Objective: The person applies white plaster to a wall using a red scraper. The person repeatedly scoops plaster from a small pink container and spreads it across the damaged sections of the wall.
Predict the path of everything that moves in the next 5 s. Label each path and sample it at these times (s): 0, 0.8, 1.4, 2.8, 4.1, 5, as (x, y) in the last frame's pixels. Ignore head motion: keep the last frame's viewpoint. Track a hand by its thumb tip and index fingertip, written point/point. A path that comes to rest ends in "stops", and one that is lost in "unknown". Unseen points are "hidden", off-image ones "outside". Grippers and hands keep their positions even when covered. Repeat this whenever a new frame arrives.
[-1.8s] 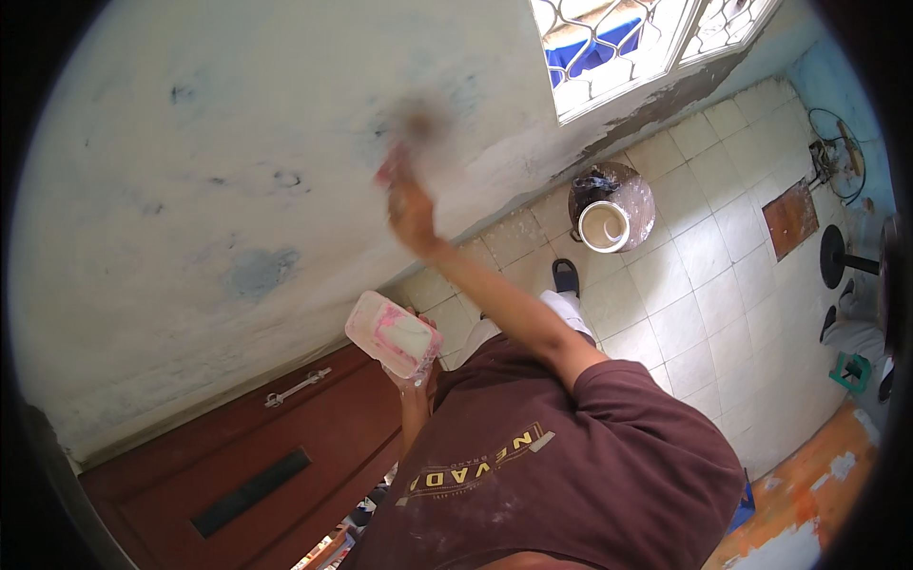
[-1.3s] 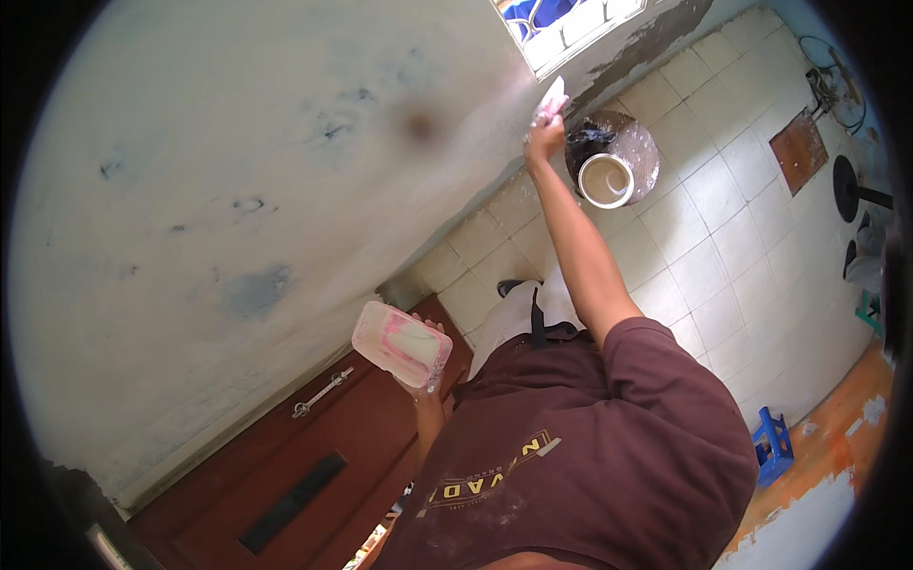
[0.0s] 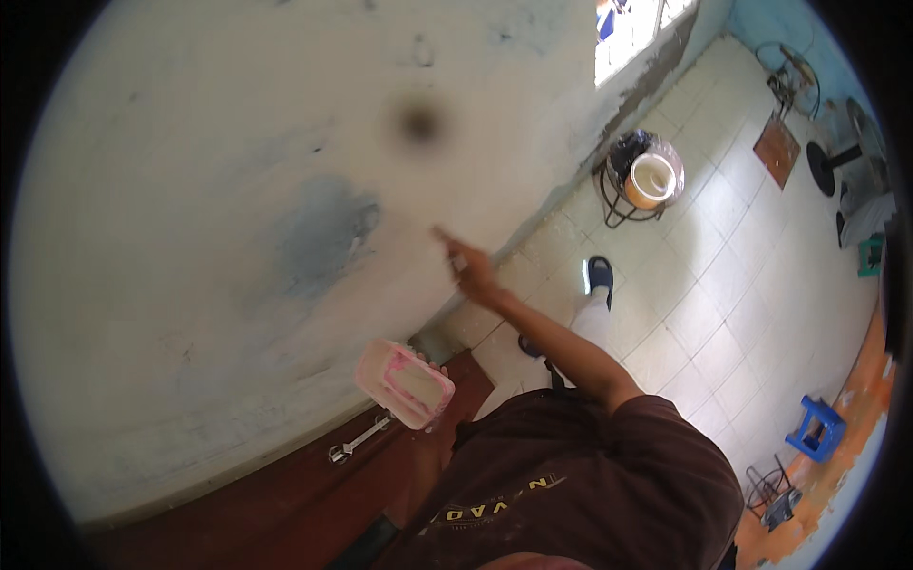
red plastic scraper: (447, 244) (381, 222) (385, 309) (421, 396) (464, 370) (494, 295)
small pink plaster container: (405, 383) (396, 369) (398, 342) (433, 359) (457, 352) (443, 353)
left hand: (387, 385)/(405, 356) (374, 381)/(387, 350) (364, 359)/(377, 325) (402, 386)/(416, 352) (409, 367)/(435, 330) (431, 370)/(435, 346)
right hand: (450, 251)/(436, 226) (392, 228)/(364, 199) (399, 315)/(396, 306) (432, 397)/(417, 376) (466, 358)/(464, 344) (504, 298)/(497, 283)

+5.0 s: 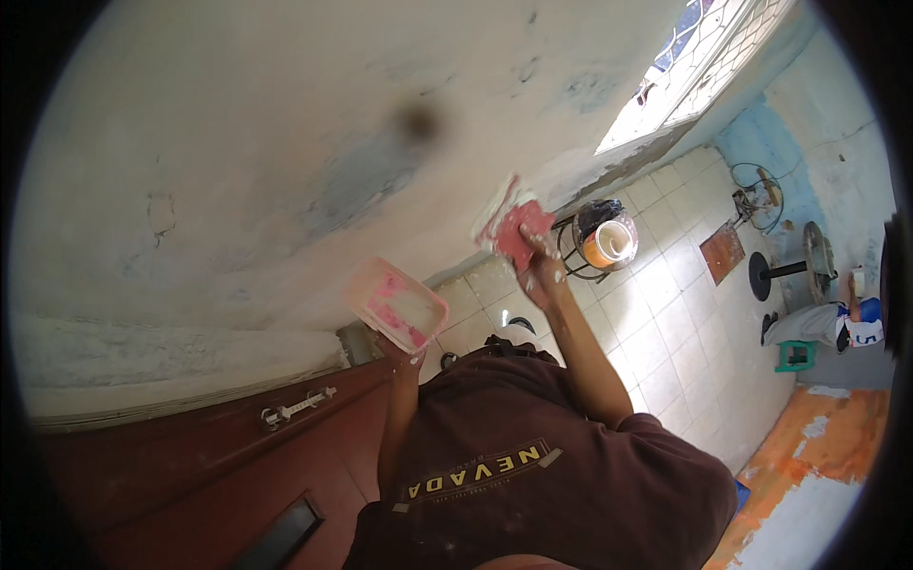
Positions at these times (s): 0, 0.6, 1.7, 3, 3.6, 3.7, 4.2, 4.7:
red plastic scraper: (515, 224) (500, 177) (413, 141) (500, 53) (553, 84) (475, 79) (547, 141) (494, 162)
small pink plaster container: (397, 304) (411, 323) (376, 310) (348, 329) (345, 331) (345, 334) (349, 337) (347, 341)
left hand: (377, 318)/(390, 294) (395, 340)/(402, 315) (353, 317)/(368, 294) (323, 334)/(342, 312) (316, 341)/(343, 312) (318, 342)/(343, 315) (316, 354)/(335, 328) (317, 353)/(336, 328)
right hand: (528, 227)/(521, 215) (507, 183)/(502, 179) (413, 154)/(418, 133) (495, 73)/(498, 73) (547, 102)/(550, 96) (476, 112)/(478, 103) (526, 146)/(532, 133) (496, 176)/(499, 157)

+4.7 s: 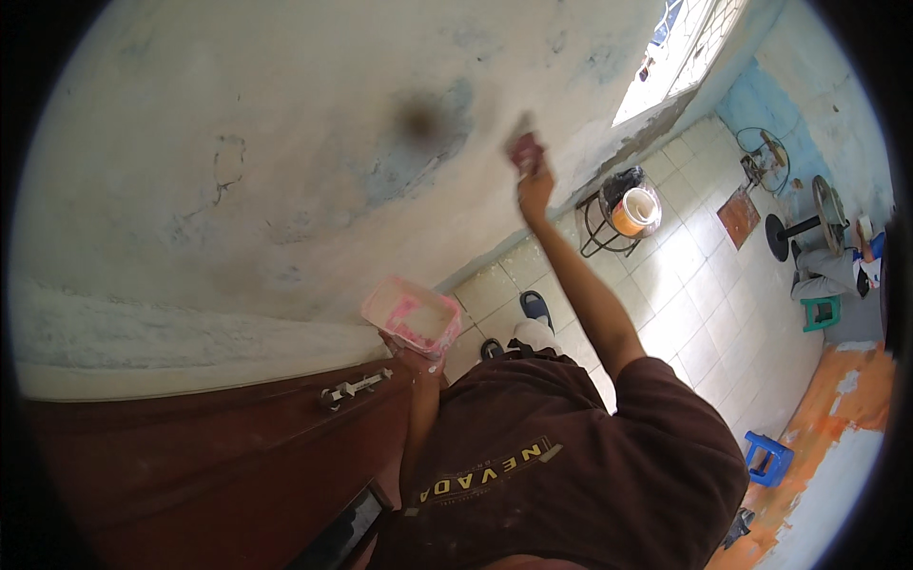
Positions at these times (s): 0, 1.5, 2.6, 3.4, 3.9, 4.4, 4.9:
red plastic scraper: (524, 147) (538, 172) (602, 35) (661, 6) (566, 87) (605, 104) (640, 45)
small pink plaster container: (411, 315) (391, 302) (417, 273) (426, 260) (431, 270) stops
left hand: (384, 328)/(400, 304) (367, 313)/(380, 287) (392, 286)/(405, 254) (404, 277)/(411, 247) (410, 286)/(413, 258) (416, 281)/(428, 255) (426, 278)/(422, 260)
right hand: (527, 158)/(528, 142) (549, 157)/(541, 163) (633, 50)/(608, 41) (683, 24)/(662, 7) (584, 70)/(574, 75) (616, 86)/(610, 94) (670, 52)/(657, 55)

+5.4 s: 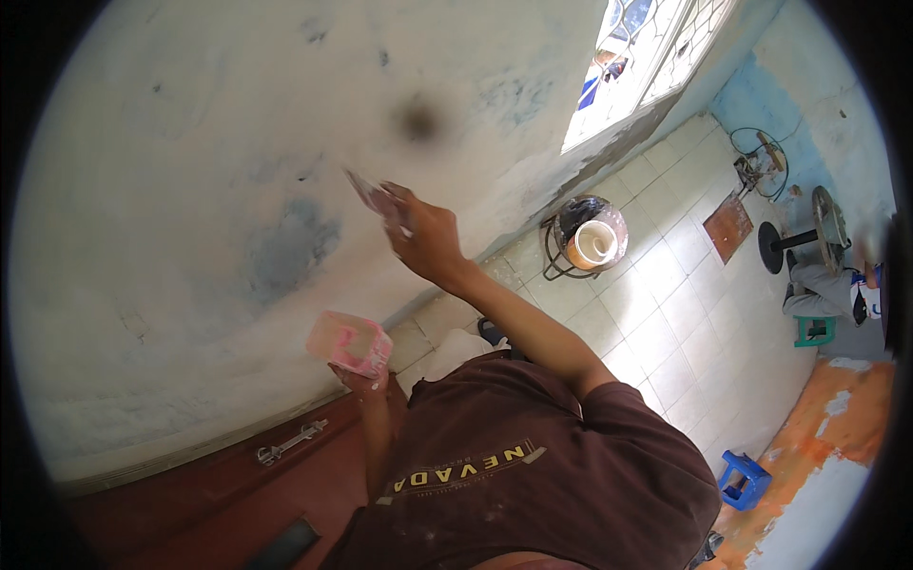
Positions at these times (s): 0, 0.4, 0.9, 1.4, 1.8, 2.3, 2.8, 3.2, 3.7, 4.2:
red plastic scraper: (374, 197) (471, 117) (459, 175) (528, 135) (352, 197) (507, 110) (399, 267) (350, 224) (481, 296) (485, 178)
small pink plaster container: (349, 343) (353, 346) (349, 347) (333, 364) (320, 368) (308, 365) (300, 385) (304, 387) (321, 372) (334, 369)
left hand: (327, 358)/(339, 331) (332, 360)/(349, 332) (327, 359)/(342, 333) (314, 381)/(325, 353) (302, 380)/(310, 357) (291, 375)/(299, 355) (282, 391)/(291, 375) (285, 392)/(295, 376) (304, 380)/(318, 362) (317, 375)/(327, 356)
right hand: (395, 207)/(391, 176) (465, 125)/(477, 111) (472, 175)/(476, 169) (535, 135)/(540, 130) (360, 212)/(348, 184) (504, 113)/(515, 97) (405, 276)/(404, 259) (350, 245)/(355, 225) (485, 295)/(492, 289) (473, 199)/(481, 190)

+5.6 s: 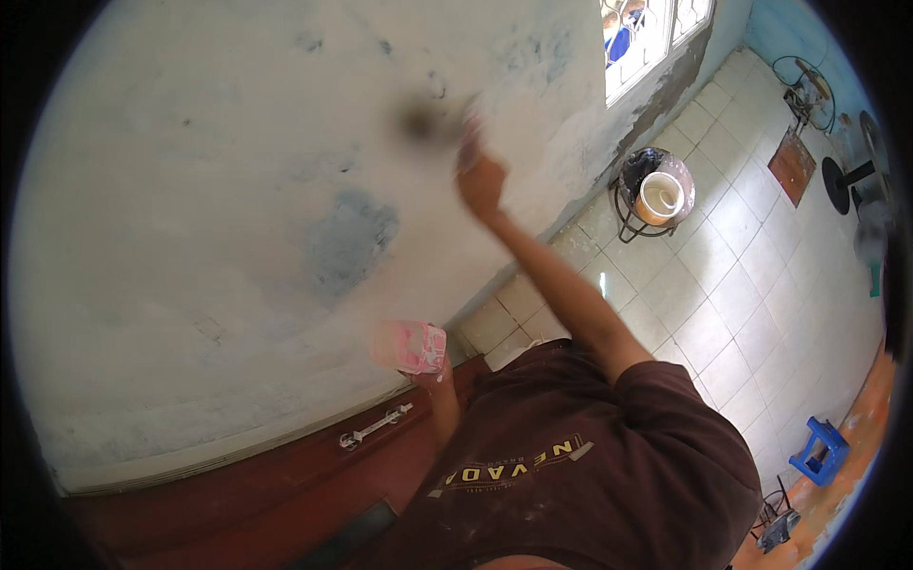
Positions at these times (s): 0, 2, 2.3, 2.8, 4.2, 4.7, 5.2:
red plastic scraper: (469, 135) (569, 156) (561, 114) (567, 145) (612, 50) (508, 79) (291, 268)
small pink plaster container: (408, 346) hidden hidden (419, 366) (435, 369) (400, 398) (382, 371)
right hand: (464, 148)/(476, 124) (572, 163)/(576, 153) (554, 130)/(559, 131) (569, 160)/(564, 141) (597, 52)/(602, 36) (524, 104)/(517, 80) (334, 279)/(308, 260)

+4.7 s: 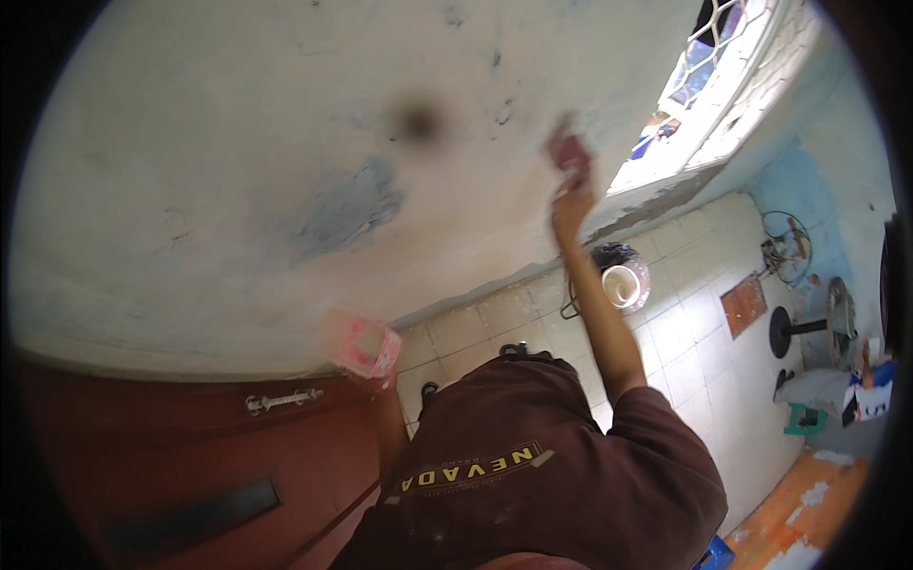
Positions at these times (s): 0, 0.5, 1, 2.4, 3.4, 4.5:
red plastic scraper: (568, 147) (339, 191) (403, 124) (331, 336) (334, 353) (376, 338)
small pink plaster container: (361, 345) (343, 320) (337, 329) (340, 335) (350, 334) (371, 339)
left hand: (351, 338)/(370, 323) (318, 324)/(335, 306) (313, 330)/(331, 315) (307, 332)/(334, 309) (316, 335)/(340, 323) (340, 332)/(368, 318)
right hand: (570, 168)/(573, 150) (368, 219)/(361, 193) (403, 159)/(409, 125) (337, 340)/(344, 337) (341, 354)/(344, 344) (378, 343)/(370, 323)

